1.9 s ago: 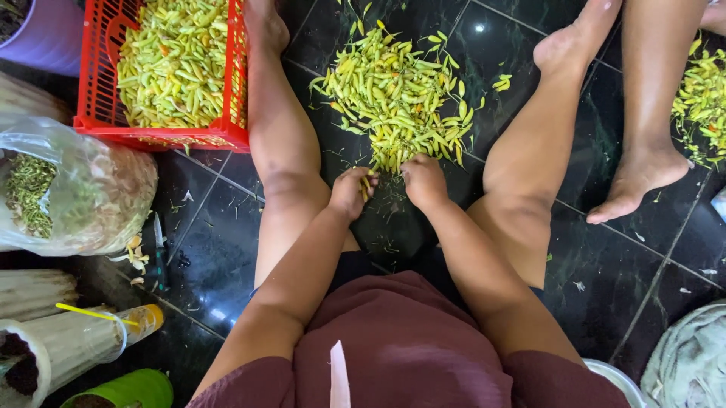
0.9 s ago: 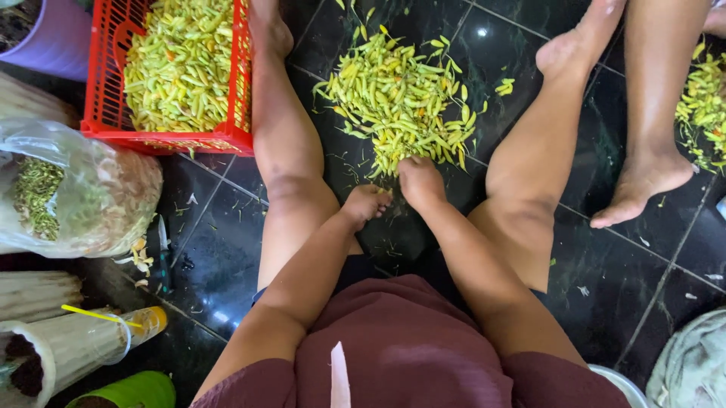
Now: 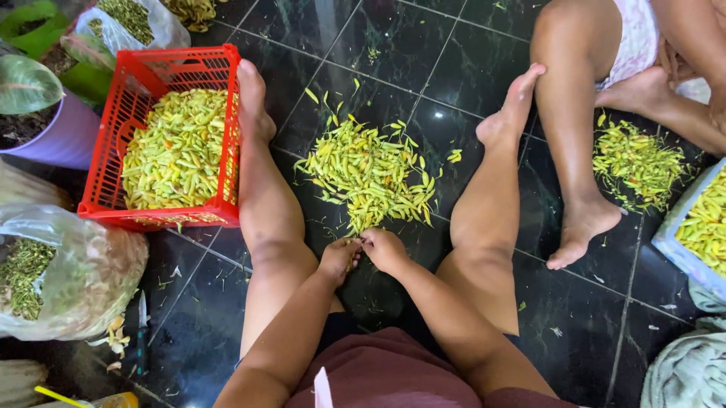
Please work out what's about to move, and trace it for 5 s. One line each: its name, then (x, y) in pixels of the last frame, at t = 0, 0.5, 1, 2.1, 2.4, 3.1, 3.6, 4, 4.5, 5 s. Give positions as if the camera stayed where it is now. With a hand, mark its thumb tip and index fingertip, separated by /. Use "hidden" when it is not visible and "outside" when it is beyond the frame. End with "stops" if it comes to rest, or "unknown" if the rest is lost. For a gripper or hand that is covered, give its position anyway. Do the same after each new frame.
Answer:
left hand: (360, 240)/(360, 244) (349, 237)/(352, 235) (356, 236)/(353, 241) (209, 155)/(175, 162) (278, 189)/(255, 180) (365, 238)/(363, 237) (367, 240)/(368, 238) (339, 226)/(344, 221) (360, 237)/(360, 242) (359, 232)/(359, 235)
right hand: (363, 246)/(363, 239) (380, 237)/(372, 222) (364, 238)/(366, 233) (382, 218)/(383, 219) (422, 209)/(428, 209) (368, 241)/(366, 237) (369, 236)/(370, 237) (366, 264)/(370, 260) (360, 244)/(364, 250) (367, 247)/(374, 255)

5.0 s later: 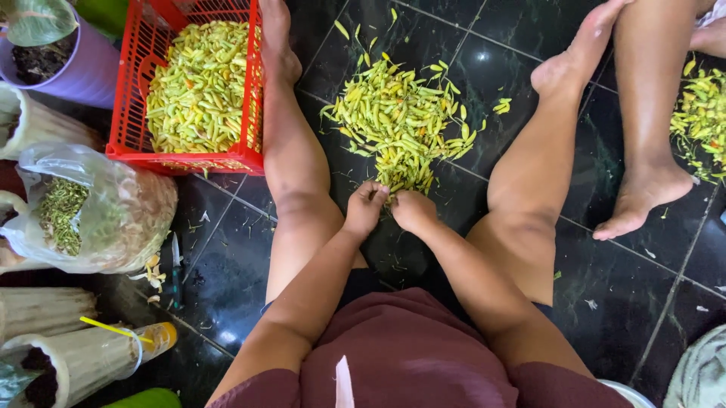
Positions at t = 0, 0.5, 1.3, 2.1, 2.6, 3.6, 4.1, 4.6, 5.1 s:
left hand: (386, 189)/(386, 191) (379, 186)/(379, 194) (391, 191)/(379, 195) (391, 195)/(386, 196) (396, 206)/(389, 210) (388, 196)/(387, 194) (397, 205)/(390, 200) (390, 192)/(391, 195) (382, 186)/(385, 189)
right hand: (394, 205)/(401, 214) (408, 182)/(410, 180) (391, 202)/(395, 206) (392, 199)/(398, 198) (387, 199)/(390, 204) (408, 187)/(419, 186) (391, 198)/(392, 206) (412, 179)/(412, 182) (429, 185)/(434, 184)

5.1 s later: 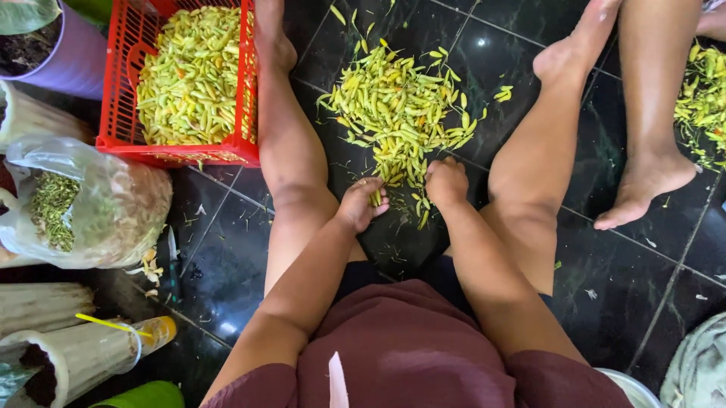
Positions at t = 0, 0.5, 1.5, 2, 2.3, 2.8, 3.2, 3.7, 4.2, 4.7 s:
handful of yellow-green chilies: (377, 197) (379, 201) (382, 208) (375, 196) (372, 196) (360, 174) hidden hidden hidden hidden
left hand: (380, 179)/(383, 181) (387, 188)/(386, 186) (393, 195)/(393, 194) (385, 178)/(383, 181) (384, 178)/(380, 177) (371, 171)/(371, 168) (229, 90)/(194, 59) (391, 192)/(383, 186) (396, 198)/(388, 192) (399, 206)/(391, 200)
right hand: (427, 177)/(433, 175) (417, 179)/(420, 170) (396, 178)/(399, 181) (389, 192)/(388, 193) (386, 192)/(386, 197) (401, 177)/(402, 187) (390, 192)/(389, 190) (416, 189)/(425, 186) (401, 185)/(403, 181) (396, 192)/(400, 194)

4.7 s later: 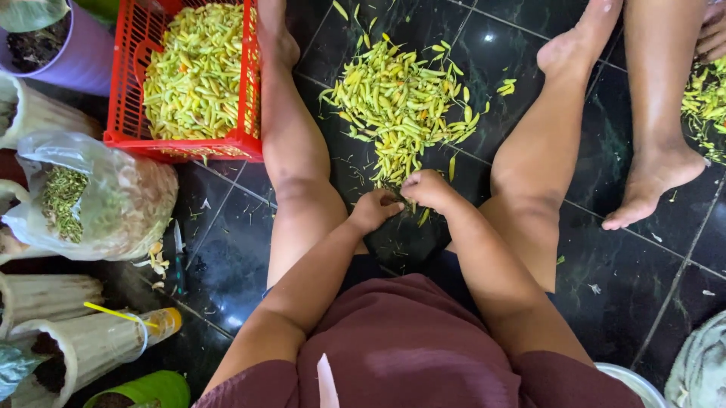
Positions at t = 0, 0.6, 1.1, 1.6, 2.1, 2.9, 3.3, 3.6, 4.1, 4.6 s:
left hand: (403, 204)/(395, 197) (395, 204)/(392, 205) (385, 194)/(384, 192) (384, 186)/(386, 187) (386, 184)/(388, 182) (382, 179)/(385, 180) (360, 164)/(363, 167) (373, 172)/(375, 174) (380, 181)/(378, 182) (386, 182)/(382, 183)
right hand: (399, 189)/(404, 191) (403, 179)/(408, 176) (406, 188)/(413, 191) (387, 190)/(391, 194) (385, 185)/(390, 186) (390, 185)/(390, 188) (397, 167)/(397, 171) (371, 188)/(377, 190) (379, 194)/(380, 194) (386, 194)/(386, 195)

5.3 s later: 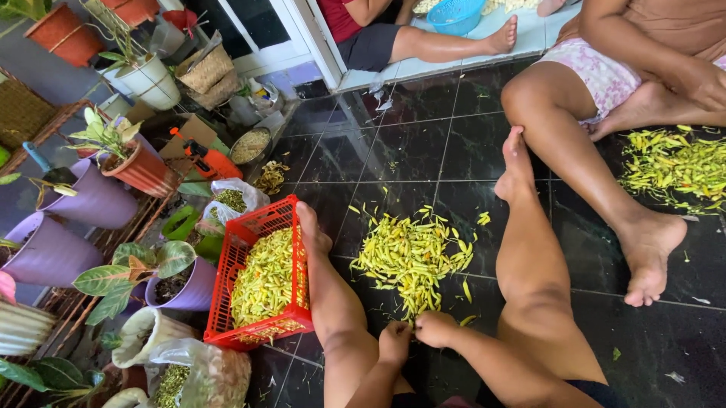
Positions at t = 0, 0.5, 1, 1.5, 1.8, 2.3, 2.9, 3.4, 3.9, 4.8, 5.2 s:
handful of yellow-green chilies: hidden (396, 330) (409, 336) (404, 333) (404, 332) (406, 331) (407, 330) (407, 338) stops
left hand: (409, 326)/(411, 326) (392, 323)/(392, 320) (410, 326)/(406, 324) (409, 321)/(405, 323) (420, 325)/(417, 332) (425, 333)/(423, 336) (404, 326)/(410, 319) (405, 321)/(407, 328) (421, 324)/(421, 325) (409, 322)/(413, 324) (415, 322)/(414, 323)
right hand: (417, 331)/(424, 337) (474, 288)/(475, 277) (447, 308)/(449, 300) (408, 323)/(408, 323) (410, 316)/(415, 324) (417, 320)/(423, 321) (451, 315)/(457, 310) (442, 323)/(434, 322) (420, 322)/(418, 320) (433, 326)/(440, 325) (432, 320)/(431, 320)

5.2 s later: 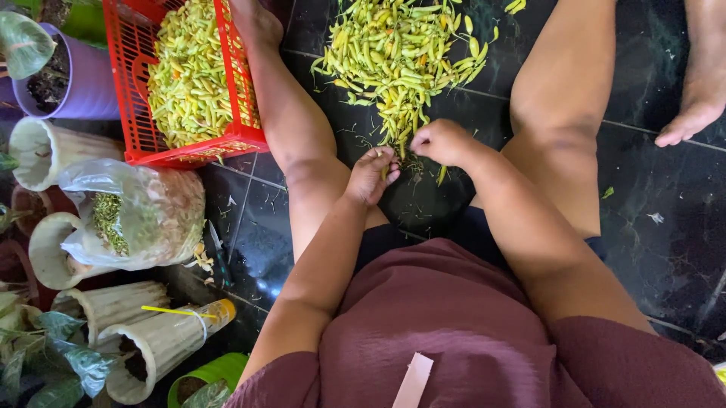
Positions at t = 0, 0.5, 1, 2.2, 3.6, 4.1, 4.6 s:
small yellow-green chili: hidden (419, 140) (401, 155) hidden hidden hidden hidden
left hand: (392, 151)/(391, 151) (403, 160)/(398, 156) (409, 163)/(405, 157) (404, 167)/(401, 170) (106, 45)/(116, 72) (394, 146)/(382, 135) (393, 164)/(385, 142)
right hand: (414, 150)/(413, 149) (416, 148)/(417, 136) (401, 147)/(404, 147) (398, 147)/(400, 148) (406, 135)/(408, 138) (422, 139)/(423, 130) (420, 147)/(414, 136)

